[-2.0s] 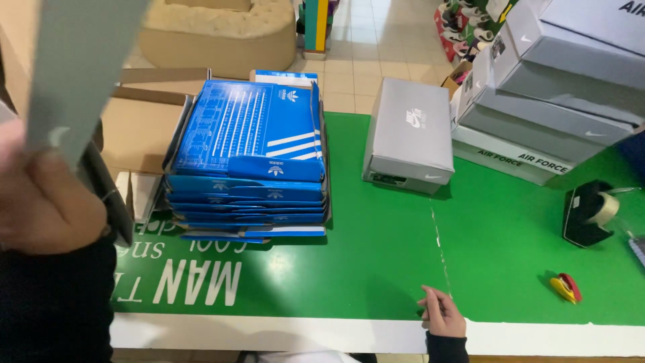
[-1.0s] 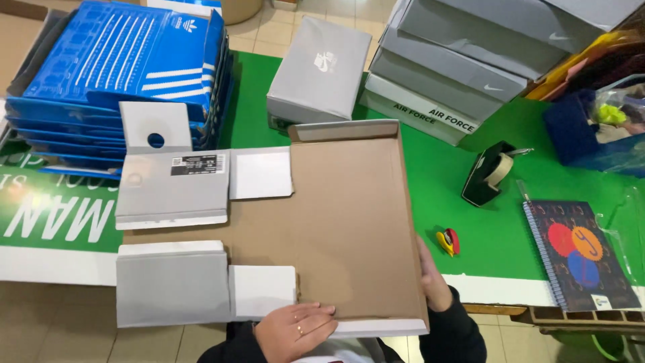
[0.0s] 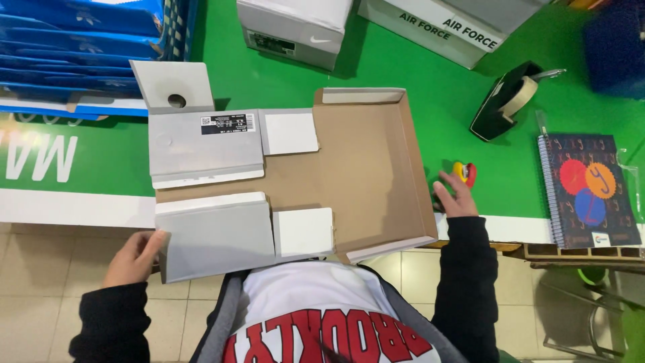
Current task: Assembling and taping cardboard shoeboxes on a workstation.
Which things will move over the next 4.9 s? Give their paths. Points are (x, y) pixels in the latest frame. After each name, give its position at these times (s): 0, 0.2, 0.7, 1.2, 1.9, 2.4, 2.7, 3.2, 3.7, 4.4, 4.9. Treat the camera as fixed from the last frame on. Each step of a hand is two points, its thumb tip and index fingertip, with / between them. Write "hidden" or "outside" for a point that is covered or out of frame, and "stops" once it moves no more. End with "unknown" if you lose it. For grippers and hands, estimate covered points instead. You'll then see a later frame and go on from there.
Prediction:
grey fold-up cardboard shoebox: (287, 182) (284, 179) (309, 171) (336, 145) (282, 164) (305, 167) (303, 165) (299, 169) (277, 167) stops
left hand: (160, 232)/(155, 237) (166, 240)/(164, 247) (252, 262)/(256, 240) (285, 185)/(302, 180) (200, 191)/(194, 176) (188, 185)/(162, 173) (227, 201)/(198, 177) (226, 213)/(218, 197) (225, 294)/(222, 291) (168, 244)/(151, 234) (205, 241)/(206, 237)
right hand: (435, 186)/(438, 173) (438, 180)/(445, 167) (287, 293)/(273, 233) (362, 221)/(363, 205) (319, 268)/(318, 212) (359, 212)/(382, 178) (355, 214)/(381, 172) (363, 209)/(372, 192) (334, 218)/(335, 207) (294, 242)/(284, 237) (291, 242)/(277, 233)

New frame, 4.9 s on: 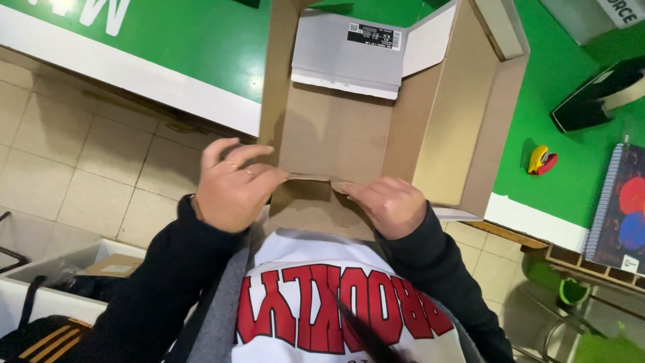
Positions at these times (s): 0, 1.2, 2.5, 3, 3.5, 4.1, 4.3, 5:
grey fold-up cardboard shoebox: (378, 116) (391, 113) (401, 114) (399, 109) (402, 115) (403, 114) (406, 117) (409, 110)
left hand: (276, 172)/(278, 169) (317, 184)/(321, 177) (347, 189)/(331, 186) (355, 185)/(321, 177) (345, 199)/(332, 188) (288, 184)/(310, 159) (293, 186)/(294, 173) (320, 191)/(338, 175)
right hand: (356, 199)/(346, 186) (356, 190)/(359, 181) (386, 203)/(390, 197) (387, 187)/(391, 182) (359, 203)/(358, 192) (357, 199)/(357, 190) (358, 199)/(355, 190) (388, 200)/(391, 191)

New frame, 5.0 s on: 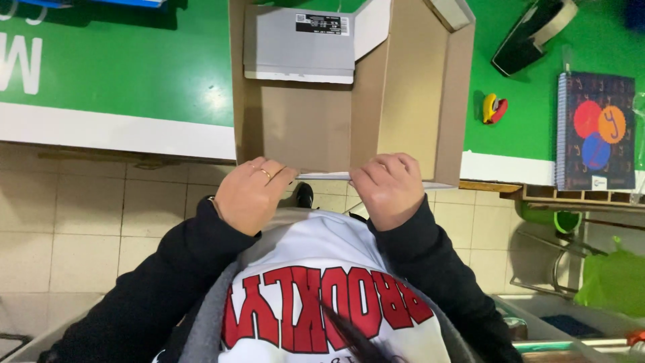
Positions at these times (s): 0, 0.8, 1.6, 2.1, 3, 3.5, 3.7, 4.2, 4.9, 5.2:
grey fold-up cardboard shoebox: (348, 91) (355, 94) (366, 94) (363, 88) (362, 89) (364, 88) (362, 86) (368, 88) (373, 83) (376, 83)
small red and yellow stapler: (494, 109) (494, 109) (513, 107) (453, 128) (387, 178) (382, 175) (378, 173) (380, 172) (341, 173) (346, 170)
left hand: (281, 191)/(295, 171) (338, 189)/(343, 180) (346, 184)/(355, 177) (351, 177)/(360, 170) (349, 174)/(359, 164) (352, 175)/(359, 164) (352, 175)/(358, 166) (299, 169)/(310, 159) (306, 168)/(316, 161) (288, 164)/(293, 156)
right hand: (351, 184)/(350, 174) (506, 114)/(528, 103) (528, 92)/(526, 89) (438, 140)/(435, 113) (372, 197)/(391, 166) (369, 183)/(387, 165) (371, 176)/(387, 165) (369, 176)/(390, 165) (329, 177)/(350, 162) (338, 170)/(355, 163)

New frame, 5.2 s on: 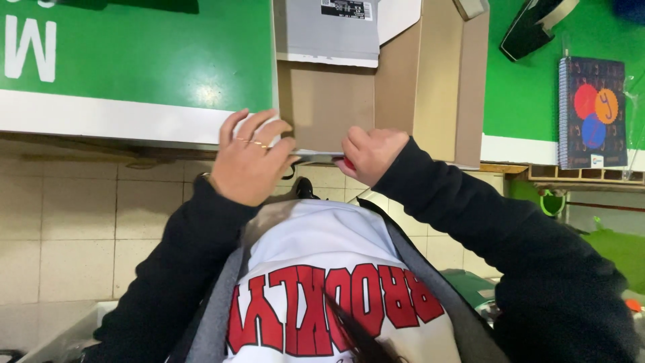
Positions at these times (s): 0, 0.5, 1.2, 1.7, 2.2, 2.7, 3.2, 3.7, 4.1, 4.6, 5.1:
small red and yellow stapler: (349, 159) (302, 163) (297, 161) (338, 146) (337, 140) (332, 145) (329, 147) (326, 152) (343, 150) (375, 152) (379, 153)
left hand: (294, 155)/(299, 147) (283, 160)/(293, 146) (278, 161)/(292, 144) (289, 161)/(290, 149) (302, 156)/(301, 150) stops
right hand: (339, 161)/(357, 153) (293, 170)/(307, 145) (291, 163)/(299, 144) (329, 167)/(333, 132) (330, 144)/(322, 122) (331, 152)/(321, 132) (323, 173)/(326, 137) (322, 165)/(331, 144) (337, 171)/(343, 141) (373, 165)/(378, 142) (371, 169)/(384, 143)

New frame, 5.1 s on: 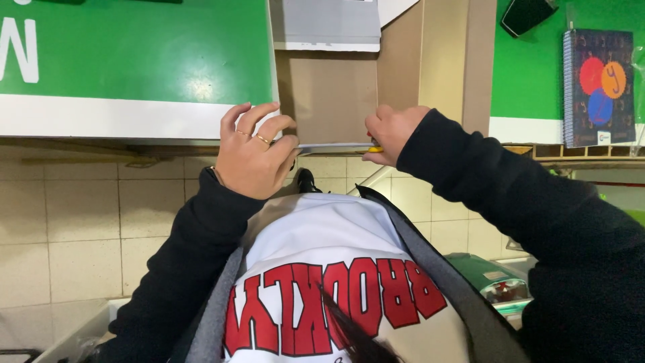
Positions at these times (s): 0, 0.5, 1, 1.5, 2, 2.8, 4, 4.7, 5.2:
grey fold-up cardboard shoebox: (378, 63) (378, 64) (378, 65) (382, 59) (381, 62) (376, 71) (391, 125) (293, 75) (281, 76)
small red and yellow stapler: (375, 144) (374, 146) (370, 150) (537, 87) (502, 123) (469, 128) stops
left hand: (293, 149)/(293, 145) (292, 150)/(291, 146) (292, 150)/(293, 146) (285, 154)/(285, 151) (284, 162)/(289, 148) (297, 184)/(300, 175) (267, 109)/(258, 71) (252, 176)/(246, 150) (280, 200)/(277, 185)
right hand: (368, 160)/(380, 133) (368, 159)/(380, 136) (367, 159)/(378, 138) (498, 96)/(532, 79) (484, 126)/(517, 109) (363, 221)/(364, 165) (473, 200)/(475, 179) (435, 3)/outside outside

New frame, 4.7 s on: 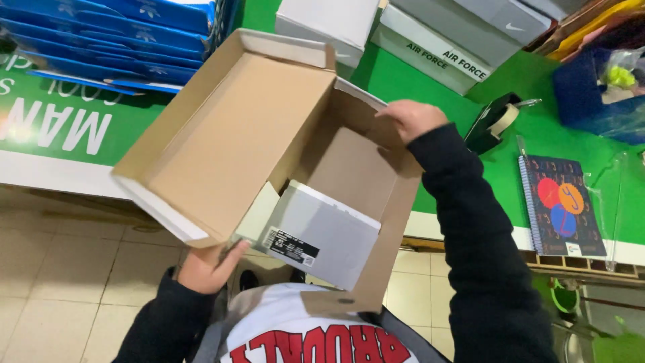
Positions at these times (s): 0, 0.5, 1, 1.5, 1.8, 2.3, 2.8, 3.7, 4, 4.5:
grey fold-up cardboard shoebox: (287, 166) (283, 165) (264, 155) (257, 158) (263, 159) (259, 173) (256, 172) (264, 160) (255, 162) (259, 166)
left hand: (244, 244)/(242, 222) (268, 269)/(268, 255) (293, 249)/(293, 225) (313, 211)/(297, 178) (301, 232)/(302, 219) (282, 285)/(293, 278) (285, 301)/(287, 297) (285, 269)/(296, 257) (277, 224)/(274, 205) (242, 218)/(247, 195)
right hand: (399, 121)/(379, 114) (360, 103)/(344, 94) (364, 250)/(351, 215) (341, 272)/(342, 262) (345, 262)/(351, 256) (376, 264)/(379, 256) (393, 252)/(393, 250) (338, 244)/(334, 229) (335, 252)/(326, 240) (332, 259)/(324, 246)

